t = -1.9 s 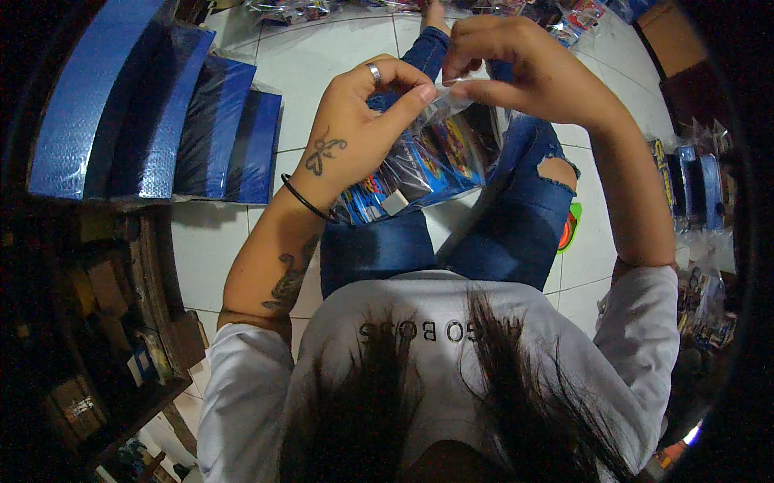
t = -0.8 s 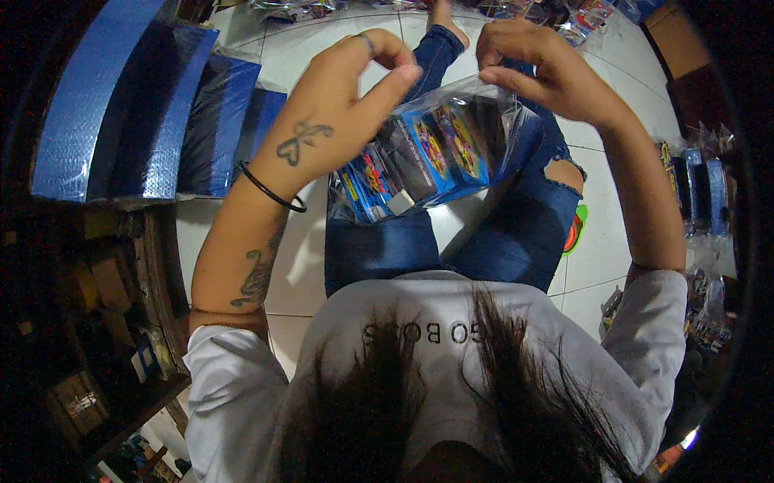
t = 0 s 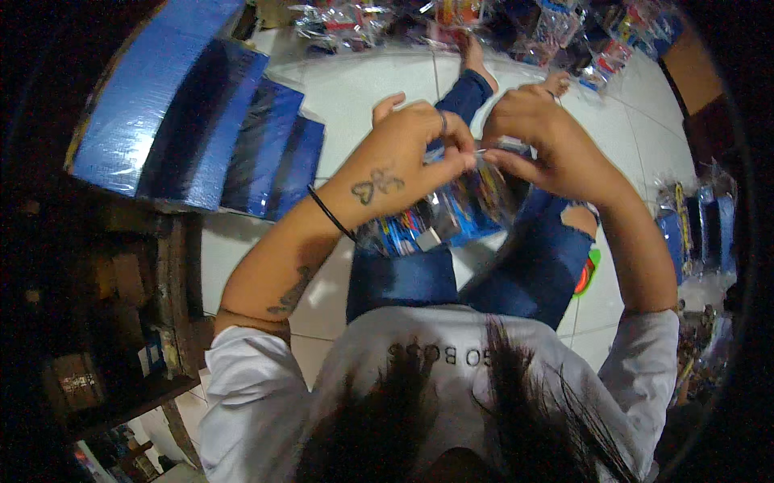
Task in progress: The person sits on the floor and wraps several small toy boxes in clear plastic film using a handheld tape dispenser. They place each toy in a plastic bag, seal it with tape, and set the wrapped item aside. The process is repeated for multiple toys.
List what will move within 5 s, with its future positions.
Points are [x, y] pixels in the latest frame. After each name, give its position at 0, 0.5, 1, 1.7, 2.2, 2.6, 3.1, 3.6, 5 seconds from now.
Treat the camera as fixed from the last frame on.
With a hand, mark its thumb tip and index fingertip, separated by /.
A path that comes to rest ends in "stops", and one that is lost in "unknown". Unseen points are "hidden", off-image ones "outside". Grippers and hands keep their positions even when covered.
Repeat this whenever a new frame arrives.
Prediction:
plastic-wrapped blue toy truck with superhero print: [438, 205] [446, 206] [448, 207] [448, 205] [460, 207] [450, 209] [451, 207] [448, 202] [448, 201]
left hand: [461, 166]/[452, 154] [473, 147]/[466, 149] [477, 161]/[470, 153] [476, 145]/[476, 155] [474, 168]/[465, 162] [453, 172]/[448, 152] [471, 169]/[461, 156] [434, 186]/[427, 176] [420, 189]/[412, 180]
right hand: [496, 161]/[491, 132] [494, 153]/[499, 138] [504, 160]/[505, 142] [496, 166]/[492, 149] [509, 165]/[511, 144] [494, 164]/[492, 151] [502, 169]/[494, 153] stops

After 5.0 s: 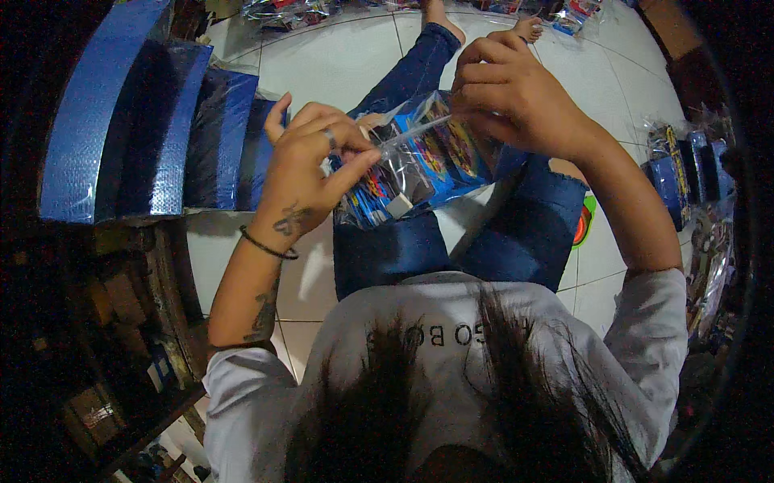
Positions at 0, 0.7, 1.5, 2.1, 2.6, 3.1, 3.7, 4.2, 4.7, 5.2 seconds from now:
plastic-wrapped blue toy truck with superhero print: [417, 161] [415, 164] [416, 162] [417, 163] [437, 151] [414, 158] [421, 152] [446, 145] [435, 157] [439, 154]
green and orange tape dispenser: [584, 220] [584, 220] [584, 220] [584, 220] [584, 220] [584, 220] [584, 220] [577, 220] [514, 91] [405, 73]
left hand: [384, 152]/[374, 143] [428, 112]/[421, 99] [406, 147]/[391, 133] [427, 122]/[422, 125] [429, 147]/[424, 142] [390, 175]/[389, 168] [414, 157]/[408, 145] [426, 212]/[426, 158] [441, 215]/[434, 167] [441, 214]/[441, 167]
right hand: [468, 123]/[463, 106] [466, 127]/[452, 110] [465, 138]/[451, 122] [458, 134]/[445, 116] [521, 97]/[516, 80] [443, 184]/[424, 160] [426, 196]/[411, 165] [567, 227]/[567, 243] [562, 96]/[567, 31] [412, 52]/[395, 48]

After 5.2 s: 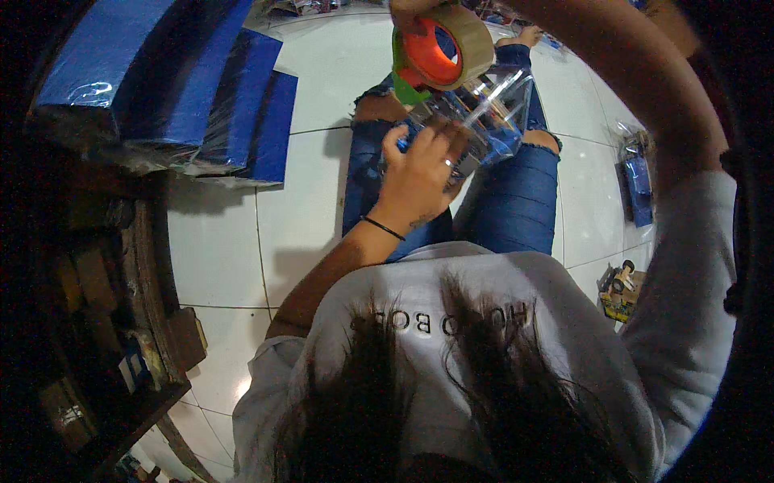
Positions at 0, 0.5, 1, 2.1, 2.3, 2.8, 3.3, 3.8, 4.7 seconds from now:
plastic-wrapped blue toy truck with superhero print: [462, 123] [468, 131] [468, 124] [456, 114] [436, 99] [447, 24] hidden hidden hidden
green and orange tape dispenser: [438, 51] [451, 79] [529, 244] [584, 213] stops
left hand: [458, 182]/[463, 135] [461, 187]/[465, 138] [458, 178]/[462, 133] [436, 179]/[396, 111] [437, 148]/[383, 67] unknown
right hand: [438, 38]/[421, 33] [476, 60]/[452, 38] [532, 267]/[541, 219] [545, 150]/[584, 134] [521, 107]/[509, 58] [558, 63]/[529, 42] unknown

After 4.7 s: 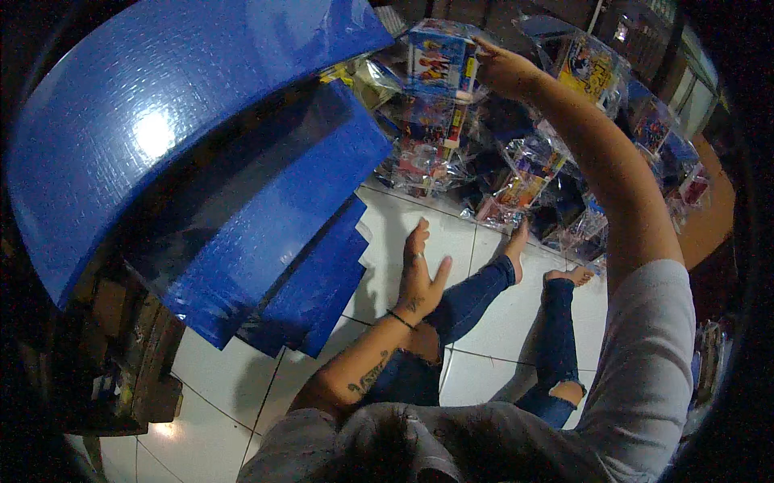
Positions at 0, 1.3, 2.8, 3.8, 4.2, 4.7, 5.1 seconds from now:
plastic-wrapped wooden toy truck with cartoon children print: [441, 60] [467, 38] [565, 399] [528, 442] [514, 440] [517, 432] [516, 430]
left hand: [446, 259]/[421, 222] [530, 102]/[453, 72] [413, 397]/[407, 394] [397, 383]/[400, 371] [382, 350]/[389, 346] [350, 305]/[341, 313] [310, 289]/[321, 308]
right hand: [497, 80]/[488, 76] [593, 73]/[599, 73] unknown

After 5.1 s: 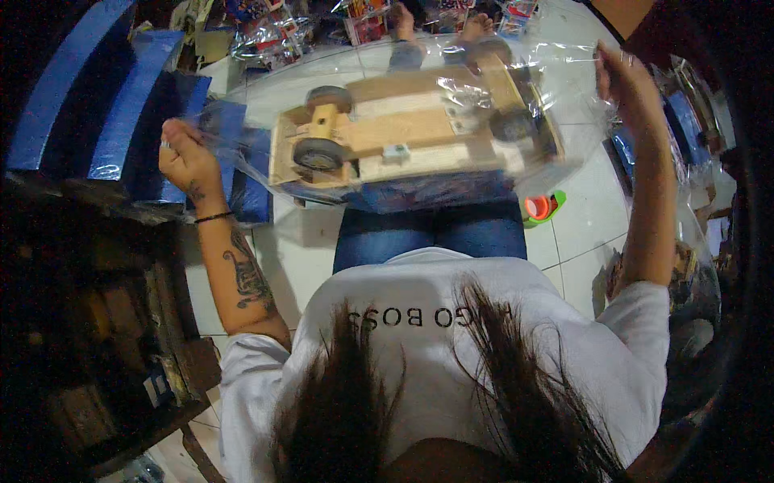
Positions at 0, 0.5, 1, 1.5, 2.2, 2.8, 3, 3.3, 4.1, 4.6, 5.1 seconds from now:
plastic-wrapped wooden toy truck with cartoon children print: [405, 135] [469, 85] [417, 81] [398, 87] [403, 92] [381, 82] [378, 83] [379, 86] [402, 94] [444, 111] [430, 101]
left hand: [170, 124]/[197, 142] [456, 62]/[426, 28] [324, 52]/[352, 56] [288, 67]/[316, 62] [288, 66]/[315, 62] [282, 72]/[311, 65] [278, 77]/[305, 71] [276, 79]/[306, 71] [287, 77]/[317, 69] [358, 119]/[374, 108] [488, 152]/[464, 92]
right hand: [607, 38]/[589, 52] [343, 18]/[376, 12] [501, 52]/[483, 36] [407, 51]/[396, 40] [417, 7]/outside [410, 52]/[389, 31] [403, 51]/[382, 34] [398, 61]/[380, 39] [472, 101]/[475, 90] [546, 29]/[545, 20] [469, 51]/[455, 36]

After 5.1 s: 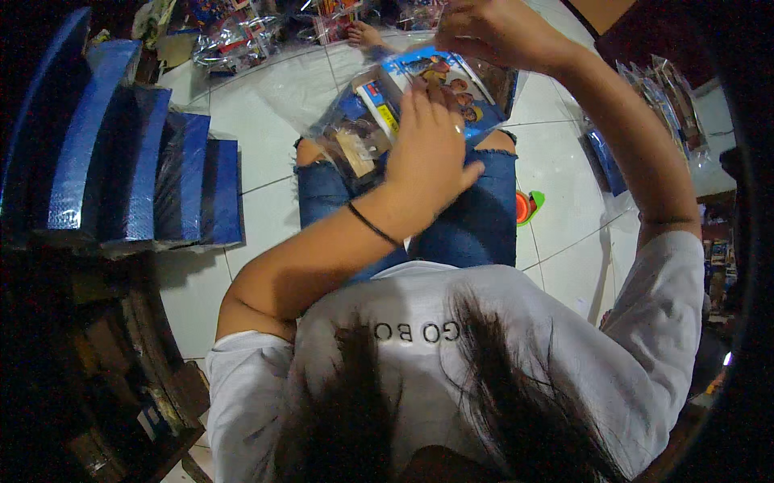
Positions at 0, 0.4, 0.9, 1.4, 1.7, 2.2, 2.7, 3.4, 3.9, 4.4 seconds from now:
green and orange tape dispenser: [527, 206] [527, 206] [527, 206] [540, 195] [547, 20] [418, 16] [520, 233] [538, 211] stops
plastic-wrapped wooden toy truck with cartoon children print: [411, 111] [409, 104] [423, 108] [417, 110] [413, 111] [411, 112] [402, 109] [413, 99] [394, 110] [402, 98]
left hand: [472, 164]/[448, 101] [470, 147]/[417, 72] [461, 151]/[449, 112] [461, 158]/[447, 145] [457, 159]/[446, 142] [458, 162]/[454, 136] [446, 151]/[444, 137] [399, 184]/[441, 171] [396, 47]/[376, 33] [256, 6]/[242, 40]
right hand: [457, 57]/[441, 39] [464, 105]/[440, 82] [490, 134]/[480, 104] [544, 189]/[539, 191] [568, 21]/outside [430, 13]/[427, 4] [531, 262]/[542, 201] [545, 209]/[552, 207] [411, 160]/[456, 93] [529, 117]/[518, 113]

